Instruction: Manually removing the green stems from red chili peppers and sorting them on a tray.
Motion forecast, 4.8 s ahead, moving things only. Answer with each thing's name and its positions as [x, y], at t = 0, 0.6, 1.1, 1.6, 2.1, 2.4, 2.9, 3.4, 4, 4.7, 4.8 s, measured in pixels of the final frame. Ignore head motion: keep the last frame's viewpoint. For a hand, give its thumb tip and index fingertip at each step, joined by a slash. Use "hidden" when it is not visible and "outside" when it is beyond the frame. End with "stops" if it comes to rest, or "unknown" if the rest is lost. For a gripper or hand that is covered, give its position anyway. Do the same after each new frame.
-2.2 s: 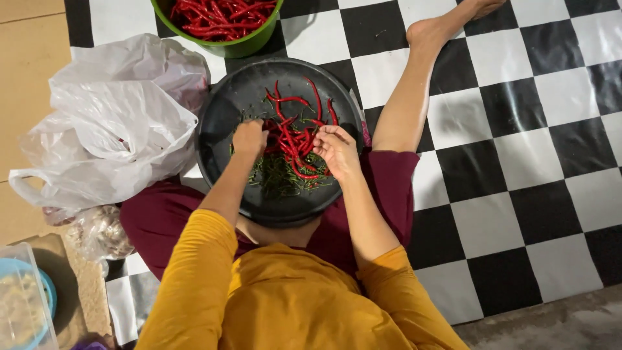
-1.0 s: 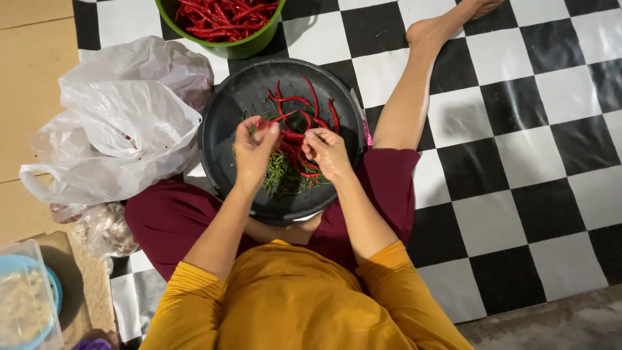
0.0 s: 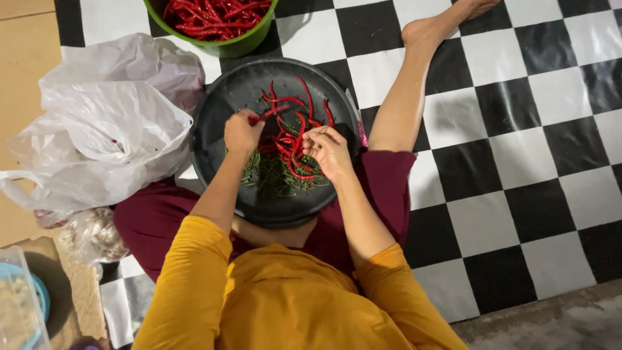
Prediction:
bunch of red chili peppers: [259, 117] [251, 121] [260, 128] [268, 131] [239, 81] hidden hidden hidden hidden hidden hidden
handful of green chili stems: hidden hidden hidden hidden [322, 148] [323, 143] [325, 142] [328, 139] [330, 137] hidden hidden
left hand: [262, 125]/[255, 119] [265, 119]/[258, 124] [275, 126]/[268, 129] [279, 131]/[276, 136] [253, 83]/[247, 88] outside [236, 1]/outside [245, 29]/outside [315, 111]/[304, 108] [301, 108]/[299, 109] [304, 111]/[302, 112]
right hand: [311, 133]/[311, 133] [292, 143]/[294, 141] [294, 139]/[297, 141] [301, 140]/[305, 146] [330, 138]/[330, 142] [327, 140]/[327, 140] [330, 138]/[330, 137] [328, 132]/[333, 130] [327, 127]/[329, 124] [320, 122]/[319, 121] [318, 125]/[317, 124]

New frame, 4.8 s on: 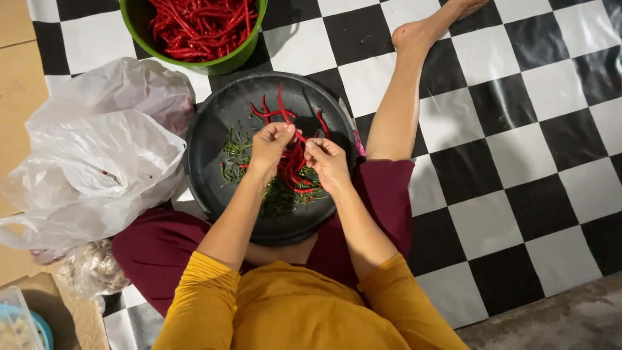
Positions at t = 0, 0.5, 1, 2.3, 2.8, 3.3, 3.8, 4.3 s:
long red chili pepper: [286, 117] [216, 43] hidden hidden hidden hidden hidden hidden
slender red chili pepper: hidden [268, 121] [268, 121] [268, 121] [266, 116] [272, 114] [280, 119] hidden
left hand: [292, 128]/[290, 129] [228, 55]/[218, 51] [278, 115]/[282, 110] [223, 23]/[220, 0] [272, 126]/[260, 126] [276, 123]/[273, 122] [287, 131]/[282, 131] [211, 34]/[181, 22]
right hand: [307, 143]/[306, 141] [312, 146]/[313, 149] [316, 144]/[314, 139] [323, 146]/[323, 147] [318, 141]/[320, 140] [308, 143]/[307, 138] [302, 145]/[301, 143] [306, 152]/[309, 151]

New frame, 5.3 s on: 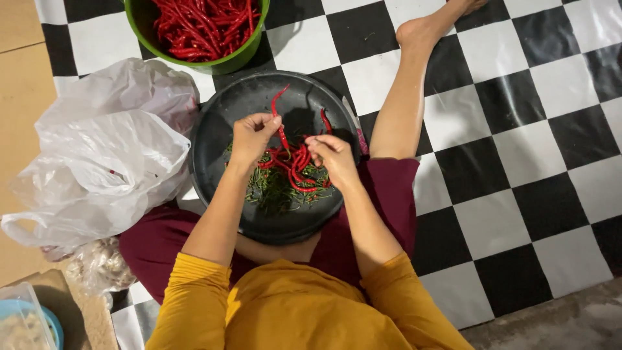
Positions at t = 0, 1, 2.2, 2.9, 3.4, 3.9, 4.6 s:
red chili pepper: hidden hidden [303, 134] [288, 117] hidden hidden hidden
thick red chili pepper: [327, 122] [327, 122] [327, 122] [327, 122] [327, 122] [325, 143] [284, 129]
handful of green chili stems: hidden [310, 164] hidden [328, 149] [348, 145] [352, 144] hidden
left hand: [279, 121]/[279, 122] [192, 23]/[185, 32] [303, 136]/[303, 133] [287, 117]/[290, 114] [271, 94]/[271, 82] [323, 141]/[326, 136] [296, 140]/[290, 137]
right hand: [311, 142]/[310, 139] [306, 154]/[305, 152] [309, 141]/[311, 136] [330, 137]/[327, 141] [346, 137]/[347, 133] [350, 131]/[350, 132] [311, 144]/[311, 140]

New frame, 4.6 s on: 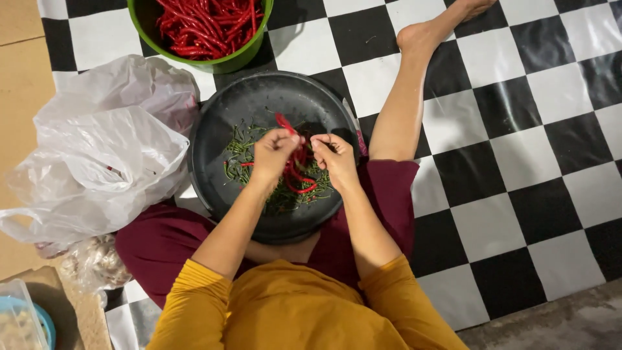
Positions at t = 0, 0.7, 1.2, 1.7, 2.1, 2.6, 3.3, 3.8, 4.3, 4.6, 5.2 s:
thick red chili pepper: [288, 127] [275, 126] [223, 63] hidden hidden hidden hidden hidden hidden hidden hidden
curved red chili pepper: hidden hidden [294, 133] [294, 134] [295, 129] [303, 143] [302, 148] [315, 151] [268, 135] [266, 133] [249, 142]
hooked red chili pepper: hidden hidden hidden [330, 162] [330, 162] [330, 162] [330, 162] [330, 146] [285, 131] [284, 131] [253, 133]
handful of green chili stems: hidden hidden hidden [339, 146] hidden hidden [355, 140] [358, 140] [335, 146] [321, 149] [328, 152]
left hand: [298, 139]/[292, 136] [289, 131]/[283, 131] [224, 56]/[225, 67] [295, 137]/[301, 132] [295, 138]/[296, 128] [301, 147]/[304, 140] [309, 154]/[308, 146] [316, 148]/[319, 144] [288, 131]/[283, 136] [286, 128]/[280, 133] [250, 124]/[253, 124]
right hand: [314, 143]/[313, 139] [300, 150]/[300, 152] [308, 149]/[306, 149] [339, 129]/[340, 134] [336, 129]/[331, 135] [318, 136]/[320, 143] [360, 126]/[356, 130] [362, 121]/[359, 132] [316, 139]/[312, 142] [305, 148]/[306, 149] [320, 137]/[321, 139]

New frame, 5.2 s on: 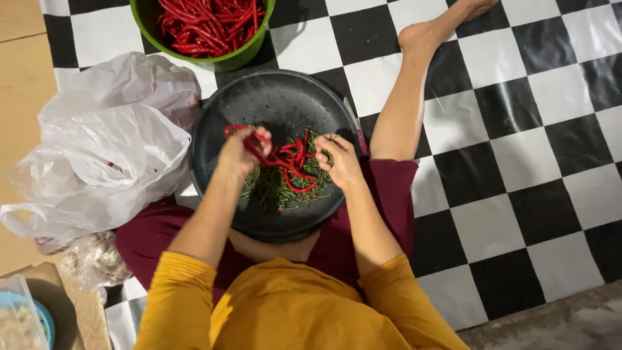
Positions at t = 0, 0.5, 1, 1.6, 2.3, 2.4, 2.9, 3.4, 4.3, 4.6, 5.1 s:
curled red chili pepper: hidden hidden [288, 147] [291, 129] [283, 134] [284, 135] [277, 126] [317, 108] [307, 129] [302, 140] hidden
short red chili pepper: hidden hidden hidden hidden [315, 115] [315, 115] [315, 115] [328, 111] [312, 141] [316, 141] hidden
handful of green chili stems: [328, 154] [326, 155] [337, 151] [333, 151] [340, 150] [342, 150] [347, 149] [346, 147] [337, 147] stops
left hand: [249, 125]/[253, 125] [207, 38]/[213, 40] [266, 146]/[268, 152] [293, 137]/[290, 138] [278, 137]/[282, 134] [280, 136]/[285, 133] [277, 124]/[278, 127] [320, 118]/[319, 112] [310, 143]/[312, 140] [309, 144]/[311, 142] [223, 8]/outside
right hand: [320, 138]/[321, 141] [323, 143]/[322, 142] [326, 136]/[330, 138] [324, 138]/[325, 138] [308, 146]/[307, 147] [306, 148]/[307, 149] [350, 136]/[350, 140] [348, 135]/[348, 137] [320, 141]/[323, 142] [331, 137]/[331, 139] [334, 139]/[336, 140]

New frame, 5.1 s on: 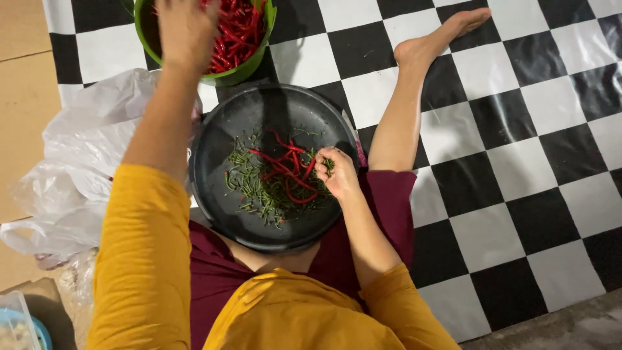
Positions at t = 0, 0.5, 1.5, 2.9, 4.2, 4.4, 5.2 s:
thin red chili pepper: [283, 142] [283, 142] [283, 142] [236, 179] [263, 189] [258, 187] [224, 186]
arched red chili pepper: [297, 200] [297, 200] [297, 200] [297, 200] hidden hidden [280, 190]
left hand: [215, 26]/[217, 6] [243, 152]/[241, 144] [244, 181]/[244, 175] [228, 172]/[241, 178] [263, 189]/[265, 184] [254, 186]/[257, 181] [233, 173]/[244, 172]
right hand: [324, 153]/[326, 153] [325, 155]/[325, 154] [296, 159]/[298, 155] [277, 166]/[271, 156] [280, 178]/[282, 179] [286, 171]/[285, 175] [281, 178]/[280, 172]

